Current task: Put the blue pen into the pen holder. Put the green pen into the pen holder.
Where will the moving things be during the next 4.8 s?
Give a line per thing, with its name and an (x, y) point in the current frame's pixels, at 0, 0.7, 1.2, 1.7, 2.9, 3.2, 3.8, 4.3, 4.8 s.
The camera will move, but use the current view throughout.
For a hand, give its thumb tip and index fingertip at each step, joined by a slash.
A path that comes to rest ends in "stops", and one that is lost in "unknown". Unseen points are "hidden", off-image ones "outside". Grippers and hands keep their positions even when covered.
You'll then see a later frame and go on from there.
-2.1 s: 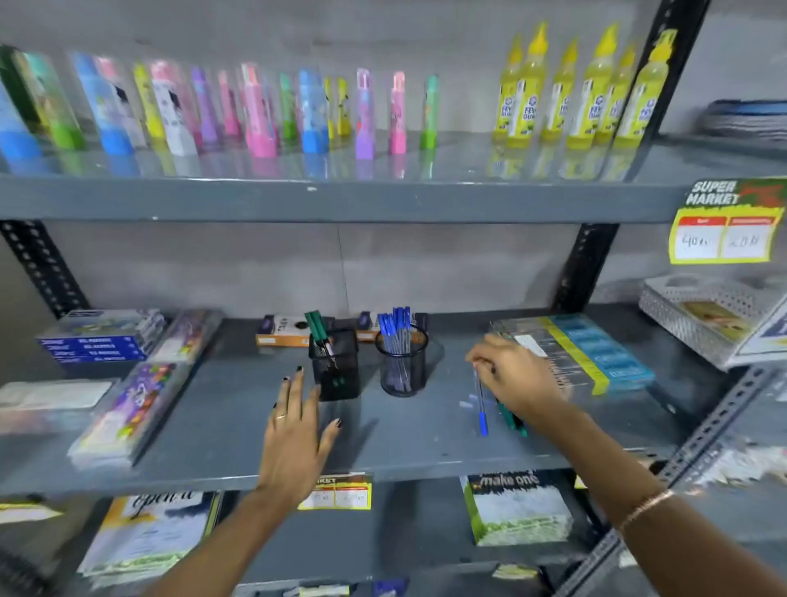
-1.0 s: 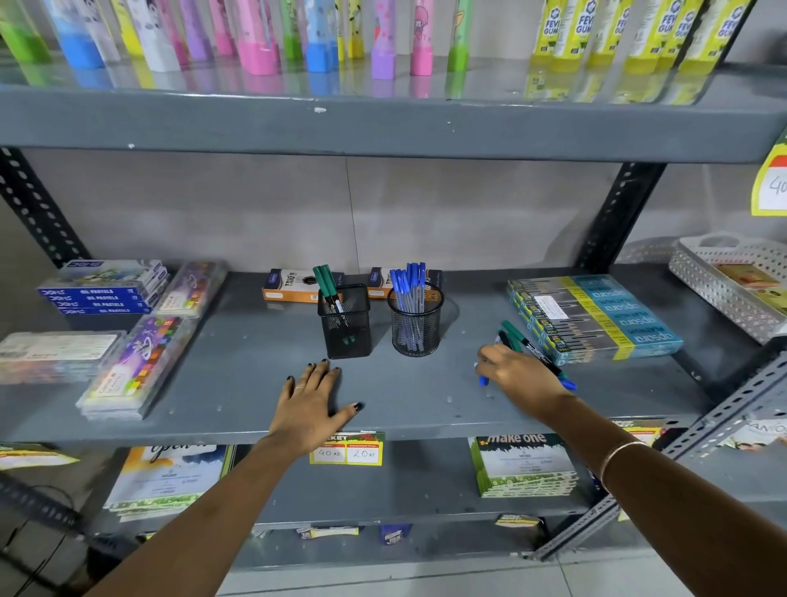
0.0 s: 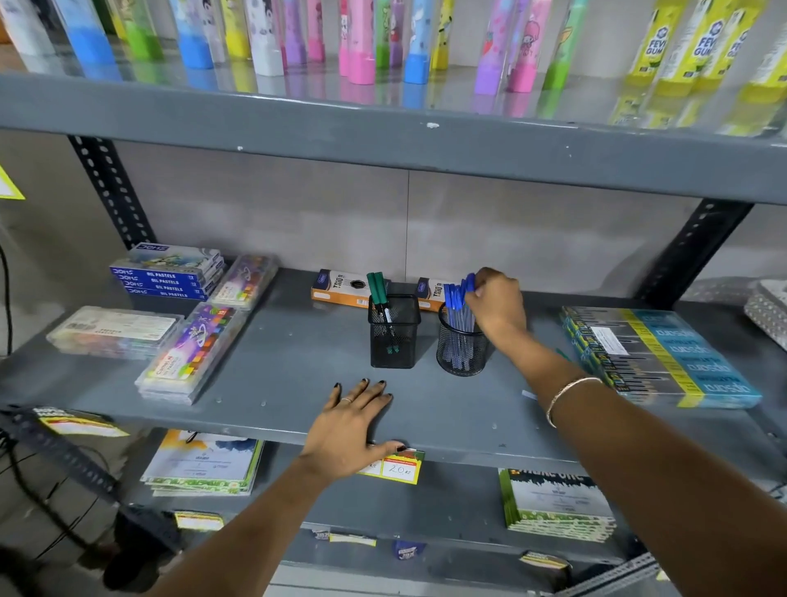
green pen: (612, 400) (612, 400) (579, 374) (570, 364) (403, 276) (387, 299) hidden hidden hidden
green pen: hidden hidden hidden hidden (568, 366) (568, 366) (577, 380) (585, 391) (563, 351)
left hand: (408, 436)/(384, 407) (434, 445)/(410, 404) (430, 439)/(402, 415) (410, 446)/(387, 414) (406, 442)/(386, 412) stops
right hand: (479, 294)/(477, 291) (579, 362)/(573, 370) (582, 375)/(575, 368) (569, 380)/(569, 364) (401, 286)/(400, 281) (400, 307)/(400, 302) (483, 289)/(473, 290) (589, 389)/(602, 371) (556, 332)/(559, 333)

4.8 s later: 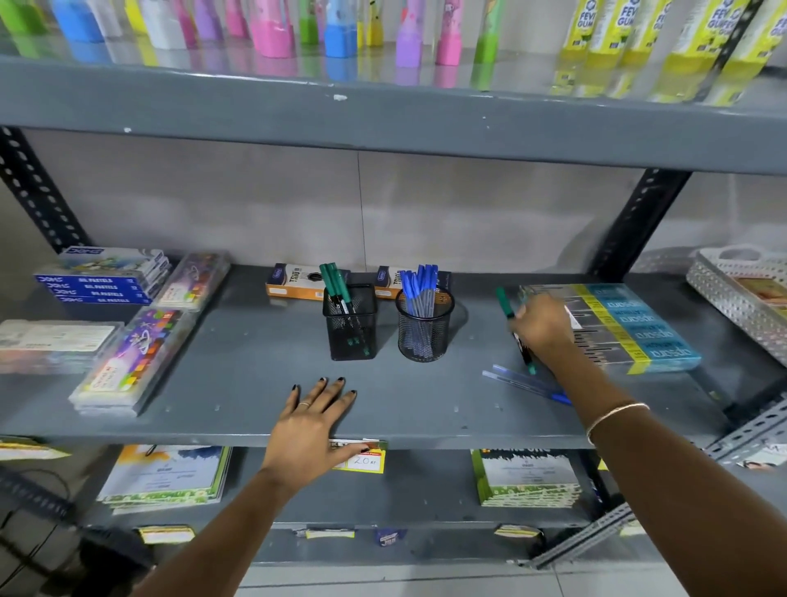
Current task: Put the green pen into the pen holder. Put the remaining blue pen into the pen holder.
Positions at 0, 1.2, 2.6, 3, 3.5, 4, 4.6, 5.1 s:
green pen: (516, 330) (346, 298) hidden hidden hidden hidden hidden hidden
green pen: hidden (533, 352) (504, 304) (373, 264) (351, 293) hidden hidden hidden
blue ballpoint pen: (528, 382) (528, 382) (528, 382) (528, 382) (528, 382) (528, 382) (528, 382) (492, 349)
left hand: (367, 433)/(346, 401) (367, 433)/(347, 403) (338, 444)/(323, 400) (335, 444)/(319, 399) (335, 441)/(321, 390) stops
right hand: (511, 312)/(515, 312) (373, 279)/(366, 272) (514, 305)/(514, 303) (379, 261)/(377, 257) (369, 287)/(365, 280) (387, 280)/(384, 275) (532, 350)/(531, 340) (484, 341)/(475, 332)

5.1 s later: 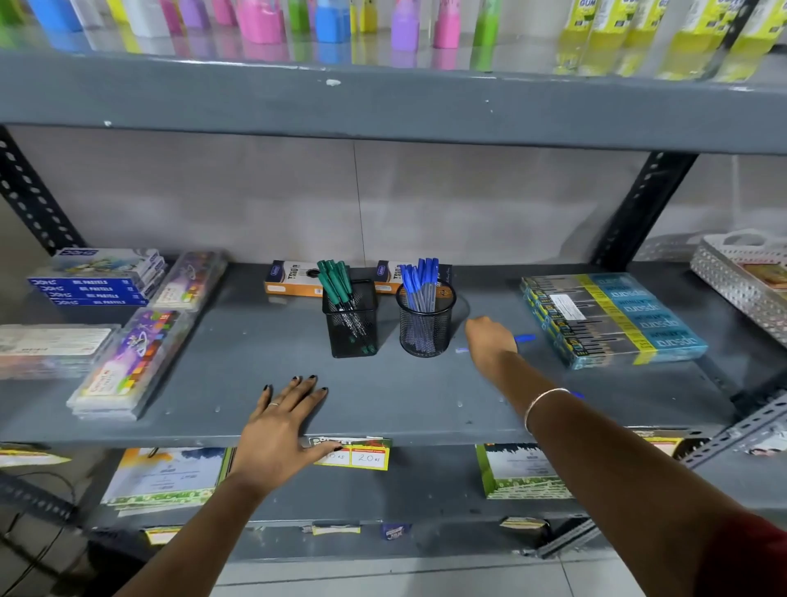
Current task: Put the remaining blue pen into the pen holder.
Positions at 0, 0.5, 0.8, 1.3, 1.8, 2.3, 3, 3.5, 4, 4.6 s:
blue ballpoint pen: (497, 345) (471, 344) (471, 346) (479, 295) (429, 265) (425, 295) hidden hidden hidden hidden
blue ballpoint pen: (573, 395) (573, 395) (573, 395) (573, 395) (573, 395) (573, 395) (573, 395) (488, 354) (436, 255) (414, 290)
right hand: (486, 335)/(478, 326) (483, 330)/(493, 323) (485, 330)/(489, 326) (482, 293)/(483, 295) (431, 280)/(433, 278) (438, 281)/(436, 272) (512, 353)/(513, 342) (494, 348)/(492, 347) (439, 279)/(439, 272) (428, 289)/(428, 278)

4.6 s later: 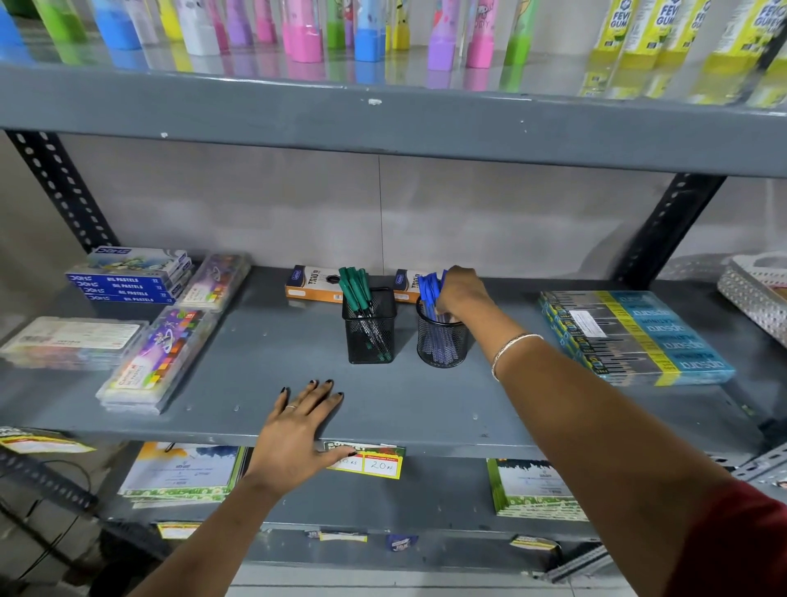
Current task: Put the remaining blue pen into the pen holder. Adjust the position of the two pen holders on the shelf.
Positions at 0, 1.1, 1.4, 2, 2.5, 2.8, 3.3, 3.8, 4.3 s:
square black mesh pen holder: (370, 327) (370, 327) (370, 327) (370, 327) (370, 327) (370, 327) (372, 329) (389, 367) (395, 383)
round black mesh pen holder: (443, 334) (443, 334) (443, 334) (443, 334) (443, 334) (444, 331) (445, 332) (468, 370) (473, 387)
left hand: (356, 439)/(337, 402) (356, 438)/(337, 401) (353, 446)/(337, 401) (353, 446)/(337, 401) (361, 439)/(337, 378) (375, 363)/(324, 312) (377, 341)/(357, 303) (394, 378)/(375, 331) (406, 396)/(366, 336)
right hand: (447, 299)/(446, 289) (425, 296)/(433, 272) (411, 306)/(419, 277) (420, 288)/(434, 269) (456, 269)/(466, 273) (426, 331)/(468, 285) (430, 337)/(461, 296) (453, 372)/(487, 328) (452, 384)/(514, 335)

